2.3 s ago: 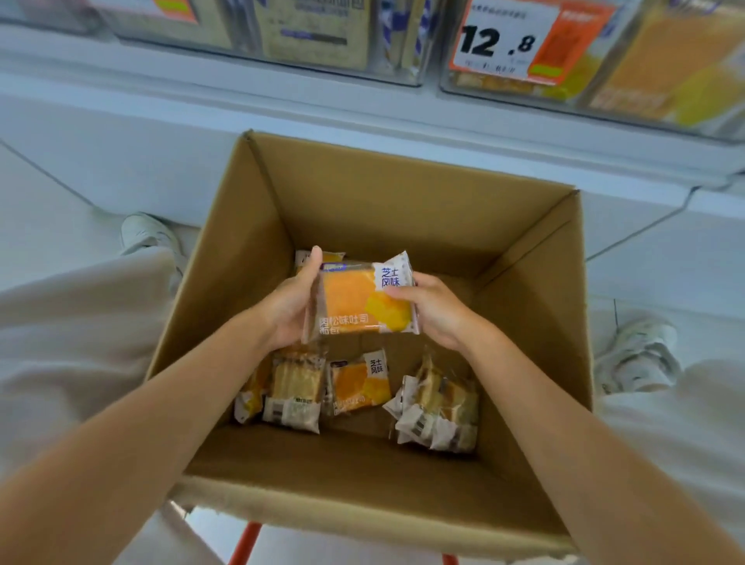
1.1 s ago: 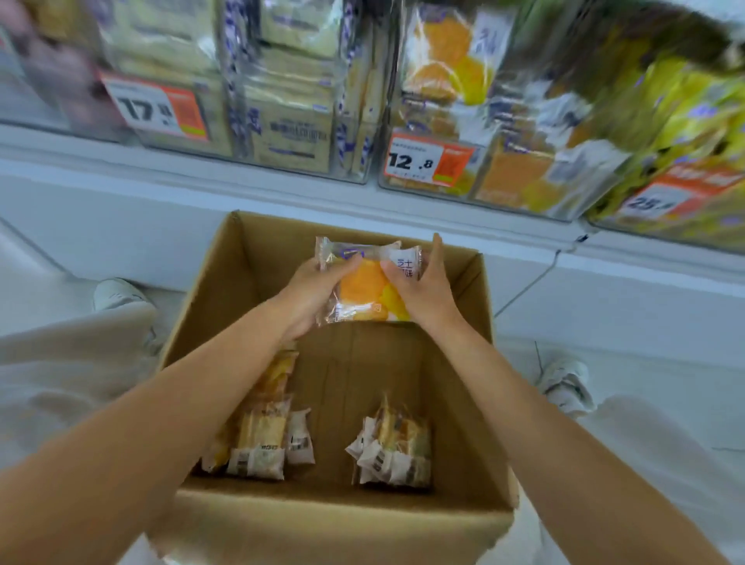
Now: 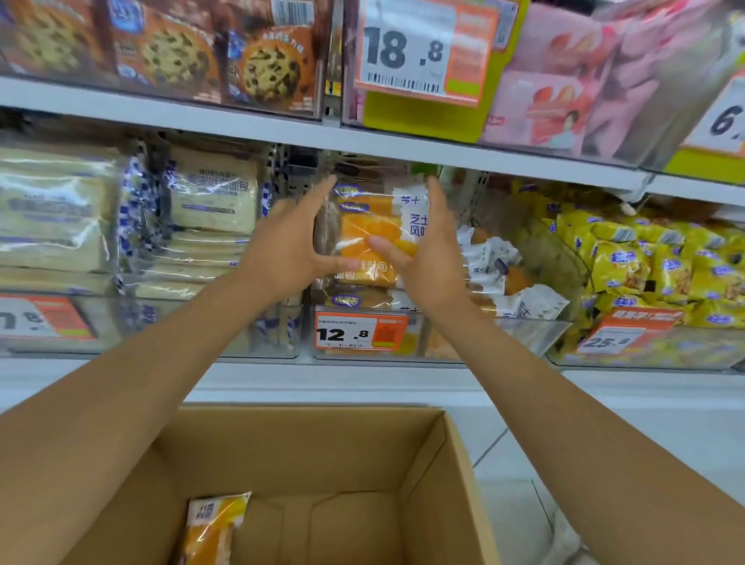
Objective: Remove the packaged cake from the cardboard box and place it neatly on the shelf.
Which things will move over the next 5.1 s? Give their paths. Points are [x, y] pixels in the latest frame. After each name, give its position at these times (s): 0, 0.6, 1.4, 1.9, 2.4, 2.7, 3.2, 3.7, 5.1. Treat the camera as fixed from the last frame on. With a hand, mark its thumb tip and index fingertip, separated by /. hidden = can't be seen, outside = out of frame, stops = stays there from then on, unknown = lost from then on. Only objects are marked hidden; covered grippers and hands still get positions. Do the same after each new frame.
orange and white cake packet: [377, 205] [374, 207] [364, 204] [369, 216] [363, 211] [374, 200] stops
orange and white cake packet: [213, 528] [213, 528] [213, 528] [213, 528] [213, 528] [213, 528] [213, 528] [212, 541] [210, 564]
left hand: [368, 269]/[334, 174] [359, 273]/[344, 175] [351, 269]/[341, 185] [346, 265]/[330, 192] [333, 258]/[335, 203] [325, 278]/[313, 236] outside/[215, 545] [222, 562]/[184, 524] outside/[200, 557]
right hand: [368, 235]/[433, 177] [362, 251]/[434, 176] [363, 261]/[396, 181] [375, 262]/[399, 211] [367, 264]/[380, 206] [373, 281]/[378, 251] [322, 559]/[319, 527] outside/[315, 551] outside/[323, 550]

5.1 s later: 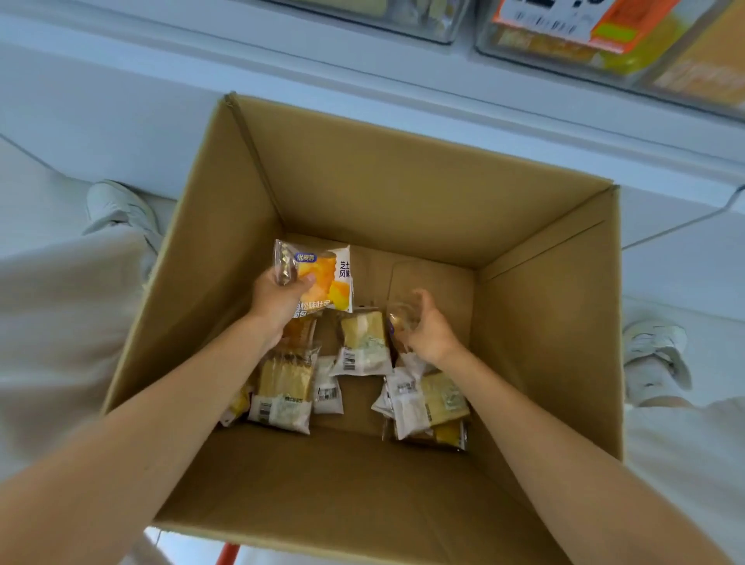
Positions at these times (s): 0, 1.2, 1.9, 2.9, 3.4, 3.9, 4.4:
orange and white cake packet: [314, 277] [421, 215] outside outside outside outside outside
orange and white cake packet: [405, 330] [465, 275] hidden outside outside outside outside
left hand: [313, 278]/[306, 269] [404, 172]/[417, 192] unknown
right hand: [397, 337]/[410, 293] [481, 155]/[462, 179] outside outside outside outside outside

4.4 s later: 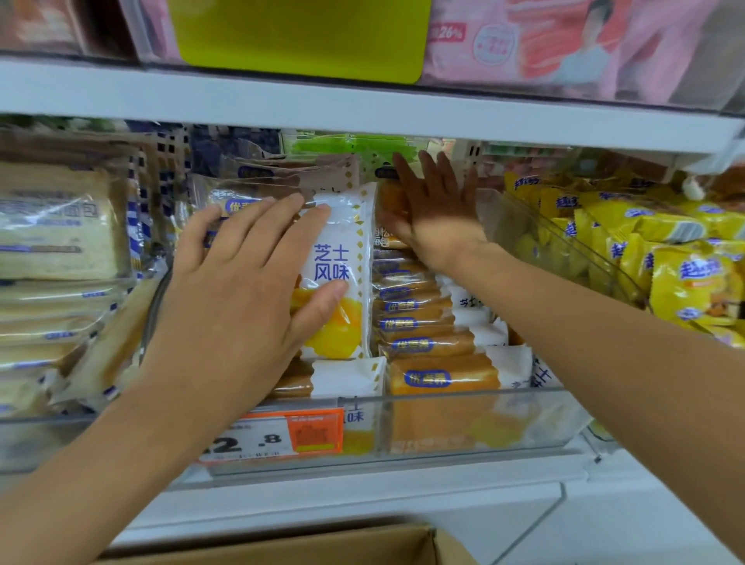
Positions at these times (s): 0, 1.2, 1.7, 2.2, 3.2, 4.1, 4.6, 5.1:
orange and white cake packet: [402, 215] [430, 211] stops
left hand: [338, 275]/[308, 214] [222, 461]/[223, 425] outside outside outside outside outside outside
right hand: [384, 212]/[402, 155] [320, 421]/[319, 381] outside outside outside outside outside outside

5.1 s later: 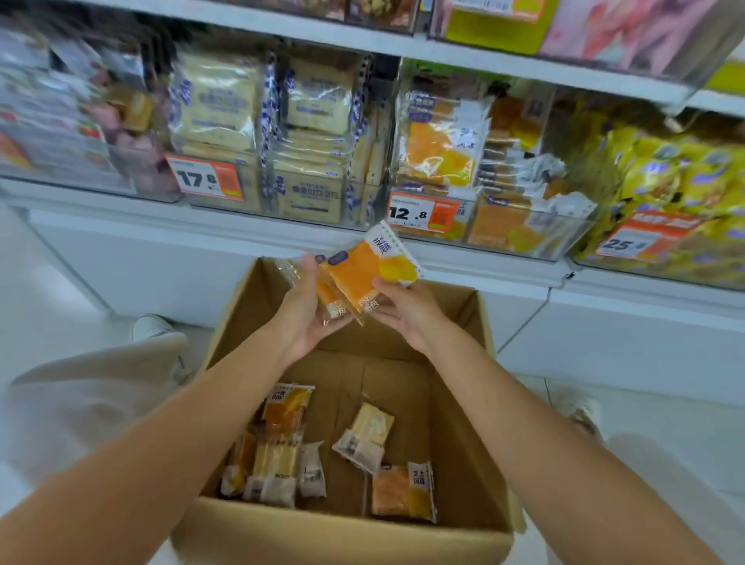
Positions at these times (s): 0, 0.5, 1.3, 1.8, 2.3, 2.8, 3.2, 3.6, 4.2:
orange and white cake packet: [317, 289] [417, 244] [522, 126] [515, 123] [508, 121] [506, 122] [521, 120] hidden hidden
orange and white cake packet: [370, 269] [420, 237] [516, 135] [509, 131] [499, 133] [497, 135] [510, 134] [519, 133] [519, 133]
left hand: [317, 258]/[345, 275] [407, 210]/[410, 226] [470, 159]/[464, 126] [470, 159]/[465, 128] [469, 158]/[464, 127] [469, 159]/[464, 128] [456, 160]/[461, 119] [422, 184]/[414, 172] [321, 386]/[314, 382]
right hand: [370, 283]/[374, 283] [446, 212]/[443, 219] [533, 110]/[551, 123] [513, 133]/[526, 129] [480, 155]/[504, 93] [481, 149]/[506, 90] [491, 138]/[508, 112] [467, 189]/[470, 179] [362, 450]/[364, 424]

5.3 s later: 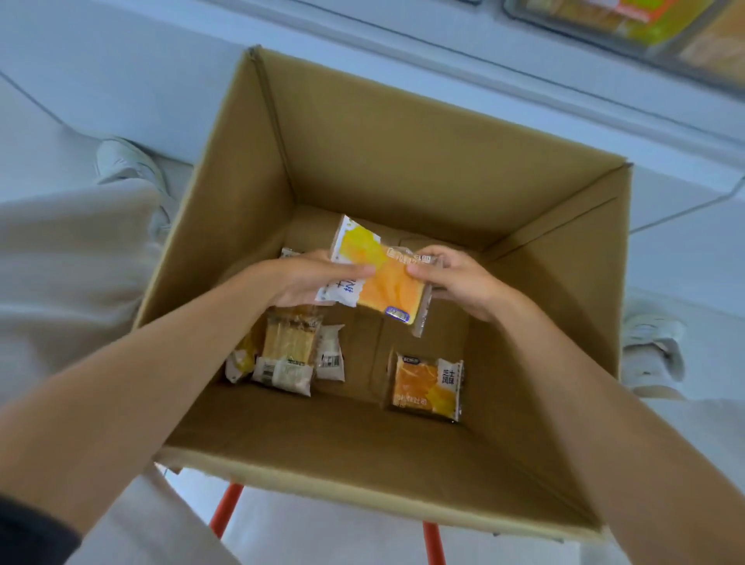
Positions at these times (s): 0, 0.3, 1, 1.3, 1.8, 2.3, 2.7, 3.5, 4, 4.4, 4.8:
orange and white cake packet: [378, 275] [372, 281] [340, 286] [349, 288] [434, 227] outside outside outside outside outside outside
orange and white cake packet: [426, 386] [426, 386] [424, 387] [382, 323] [453, 186] outside outside outside outside hidden hidden
left hand: [374, 278]/[368, 275] [368, 278]/[372, 258] [337, 270]/[331, 273] [353, 270]/[332, 259] [430, 180]/[423, 203] outside outside outside outside outside [363, 229]/[345, 211]
right hand: [406, 273]/[406, 264] [383, 279]/[402, 244] [417, 374]/[407, 362] [380, 310]/[375, 301] [455, 192]/[449, 210] outside outside outside outside outside [463, 240]/[453, 220]

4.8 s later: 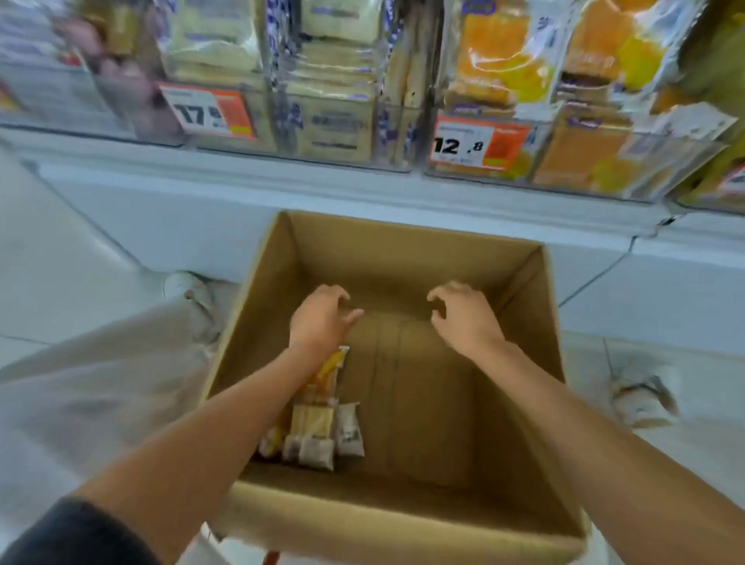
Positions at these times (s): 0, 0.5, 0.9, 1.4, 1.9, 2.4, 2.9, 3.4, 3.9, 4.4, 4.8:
orange and white cake packet: [325, 375] [328, 373] [371, 339] [374, 332] [324, 337] [371, 309] [361, 287] [409, 240] [676, 29] outside outside
orange and white cake packet: [311, 435] [311, 435] [311, 435] [311, 435] [310, 435] [387, 328] [404, 298] [407, 279] [658, 85] [658, 34] [648, 36]
left hand: [361, 310]/[348, 299] [337, 364]/[330, 341] [369, 352]/[371, 332] [354, 345]/[346, 346] [317, 342]/[311, 336] [375, 329]/[364, 317] [385, 307]/[384, 294] [408, 279]/[410, 263] [627, 73]/[549, 31] [589, 69]/outside [598, 60]/outside
right hand: [436, 308]/[428, 295] [411, 366]/[405, 356] [365, 351]/[369, 334] [396, 329]/[391, 325] [322, 406]/[327, 406] [403, 320]/[400, 317] [411, 307]/[429, 287] [420, 262]/[456, 213] [638, 75]/[672, 60] [643, 52]/outside [617, 70]/outside

